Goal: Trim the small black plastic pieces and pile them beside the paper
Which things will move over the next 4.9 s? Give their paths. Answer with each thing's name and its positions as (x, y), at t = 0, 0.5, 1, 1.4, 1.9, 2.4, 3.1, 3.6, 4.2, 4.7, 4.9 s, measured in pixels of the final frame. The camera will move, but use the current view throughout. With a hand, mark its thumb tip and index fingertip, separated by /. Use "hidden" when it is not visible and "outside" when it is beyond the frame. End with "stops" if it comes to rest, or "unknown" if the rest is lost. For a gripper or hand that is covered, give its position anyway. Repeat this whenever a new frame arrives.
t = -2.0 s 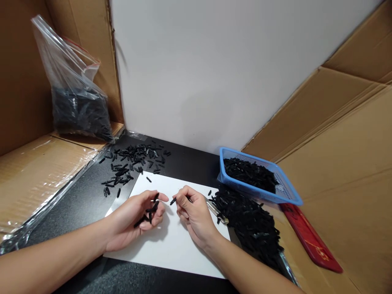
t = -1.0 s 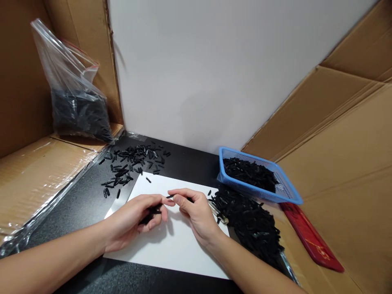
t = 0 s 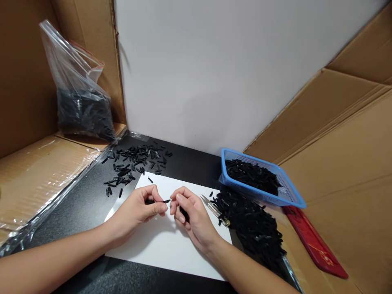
handful of small black plastic pieces: (150, 202) (152, 209) (149, 198) (149, 200) (148, 212) (149, 212) (150, 211) (158, 203) (160, 198) (164, 208) (163, 206)
bunch of small black plastic pieces: (184, 212) (191, 201) (185, 207) (184, 206) (190, 199) (191, 201) (187, 205) (193, 200) (191, 196) (187, 203) (189, 202)
left hand: (172, 204)/(158, 206) (165, 197)/(167, 196) (170, 199)/(165, 202) (172, 205)/(161, 202) (165, 191)/(168, 191) (164, 192)/(164, 199) (168, 193)/(167, 201) (165, 204)/(170, 192) (163, 193)/(171, 187) (170, 195)/(171, 194) (169, 193)/(165, 198)
right hand: (176, 194)/(174, 199) (177, 193)/(175, 195) (181, 192)/(180, 200) (170, 197)/(172, 205) (177, 193)/(176, 196) (176, 196)/(175, 194) (168, 198)/(169, 200) (177, 190)/(175, 195) (180, 190)/(178, 193) (167, 198)/(169, 208) (169, 197)/(169, 200)

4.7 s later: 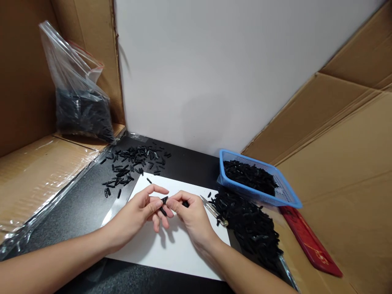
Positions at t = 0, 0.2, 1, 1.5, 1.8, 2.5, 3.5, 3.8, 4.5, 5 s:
bunch of small black plastic pieces: (186, 203) (187, 202) (191, 201) (185, 202) (188, 199) (184, 202) (198, 189) (257, 153) hidden hidden
handful of small black plastic pieces: hidden hidden hidden hidden hidden hidden (147, 151) (149, 162) (155, 204) (155, 199)
left hand: (169, 195)/(170, 195) (167, 194)/(164, 198) (166, 191)/(157, 202) (170, 199)/(162, 204) (166, 197)/(162, 196) (166, 199)/(164, 188) (159, 160)/(151, 161) unknown
right hand: (166, 199)/(167, 208) (168, 197)/(168, 201) (172, 197)/(171, 194) (170, 193)/(173, 202) (175, 190)/(175, 195) (171, 193)/(173, 201) (193, 175)/(188, 185) (246, 146)/(247, 153) (163, 198)/(165, 196) (169, 201)/(170, 202)

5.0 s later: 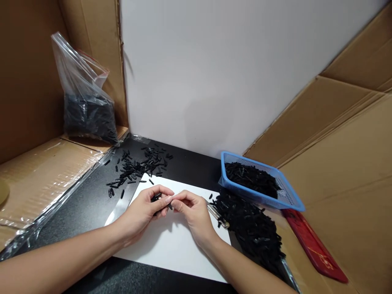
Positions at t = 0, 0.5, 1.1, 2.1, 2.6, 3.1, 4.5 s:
handful of small black plastic pieces: (157, 198) (151, 206) (153, 196) (154, 201) (156, 204) (154, 204) (158, 206)
bunch of small black plastic pieces: hidden hidden hidden hidden (184, 204) (193, 200) (192, 199)
left hand: (175, 195)/(173, 196) (169, 196)/(171, 186) (171, 193)/(166, 197) (171, 188)/(170, 190) (170, 187)/(170, 193) (168, 186)/(172, 190) (170, 190)/(172, 188)
right hand: (171, 201)/(172, 202) (177, 197)/(178, 193) (181, 193)/(182, 192) (179, 193)/(178, 192) (179, 194)/(178, 199) (175, 195)/(176, 197) (180, 191)/(181, 201)

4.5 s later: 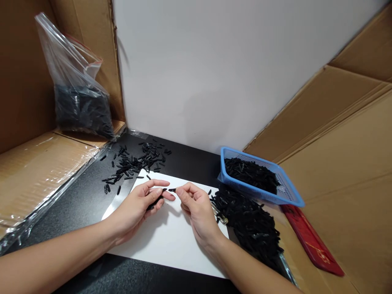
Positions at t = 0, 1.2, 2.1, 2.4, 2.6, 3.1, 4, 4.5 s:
handful of small black plastic pieces: (154, 203) (152, 204) (155, 205) (154, 207) (155, 207) (152, 206) (148, 193) (149, 193)
bunch of small black plastic pieces: (189, 196) (188, 196) (182, 207) (183, 209) (184, 209) (191, 203) (190, 198) (190, 197)
left hand: (166, 186)/(169, 184) (168, 196)/(171, 190) (166, 185)/(173, 186) (164, 185)/(174, 187) (162, 185)/(174, 188) (165, 186)/(165, 193) (167, 187)/(163, 191) (170, 192)/(164, 194)
right hand: (177, 187)/(178, 197) (174, 190)/(173, 194) (162, 201)/(160, 196) (166, 202)/(159, 198) (168, 202)/(161, 199) (173, 197)/(168, 197) (186, 182)/(186, 195) (173, 190)/(171, 197)

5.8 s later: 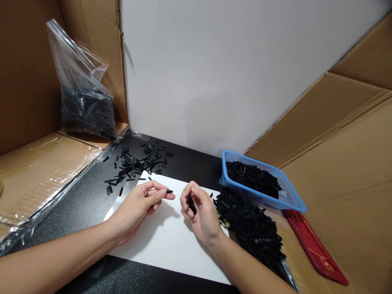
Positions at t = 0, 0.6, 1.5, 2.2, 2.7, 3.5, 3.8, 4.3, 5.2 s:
handful of small black plastic pieces: (151, 198) (152, 206) (157, 207) (158, 211) (154, 203) (155, 205) (154, 209) (156, 209) (152, 204)
left hand: (170, 188)/(167, 193) (168, 193)/(170, 189) (168, 189)/(171, 191) (166, 186)/(169, 199) (167, 182)/(164, 197) (168, 187)/(168, 188) (168, 197)/(171, 189) (172, 194)/(175, 188) (169, 186)/(166, 192)
right hand: (189, 184)/(187, 198) (176, 192)/(174, 197) (186, 186)/(185, 196) (170, 200)/(167, 199) (175, 196)/(172, 195) (181, 190)/(180, 196) (173, 194)/(170, 195) (184, 186)/(182, 196) (176, 193)/(174, 194)

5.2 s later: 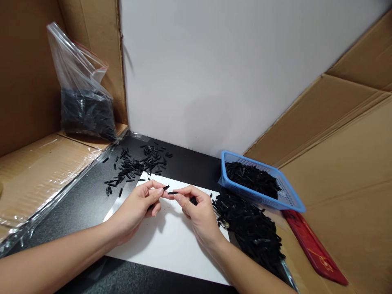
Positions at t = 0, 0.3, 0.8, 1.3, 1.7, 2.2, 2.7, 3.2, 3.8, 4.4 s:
handful of small black plastic pieces: (151, 205) (151, 205) (149, 197) (150, 200) hidden hidden hidden hidden hidden hidden
bunch of small black plastic pieces: (194, 201) (193, 200) (189, 204) (186, 210) (192, 199) (197, 203) (195, 209) (190, 211) (177, 240) (185, 211)
small black plastic piece: hidden hidden hidden hidden (174, 196) (175, 200) (173, 198) (171, 203) (170, 195) (171, 194)
left hand: (168, 187)/(166, 193) (169, 187)/(165, 197) (171, 189)/(163, 197) (171, 195)/(166, 201) (161, 207)/(168, 195) (176, 200)/(173, 208) (172, 198)/(168, 210) (160, 204)/(164, 215) (169, 193)/(162, 204) (168, 192)/(163, 204)
right hand: (175, 194)/(173, 194) (175, 195)/(172, 192) (171, 199)/(170, 195) (181, 188)/(178, 199) (179, 192)/(179, 200) (177, 196)/(176, 198) (177, 202)/(173, 204) (173, 206)/(172, 208) (158, 243)/(163, 252) (166, 209)/(171, 212)

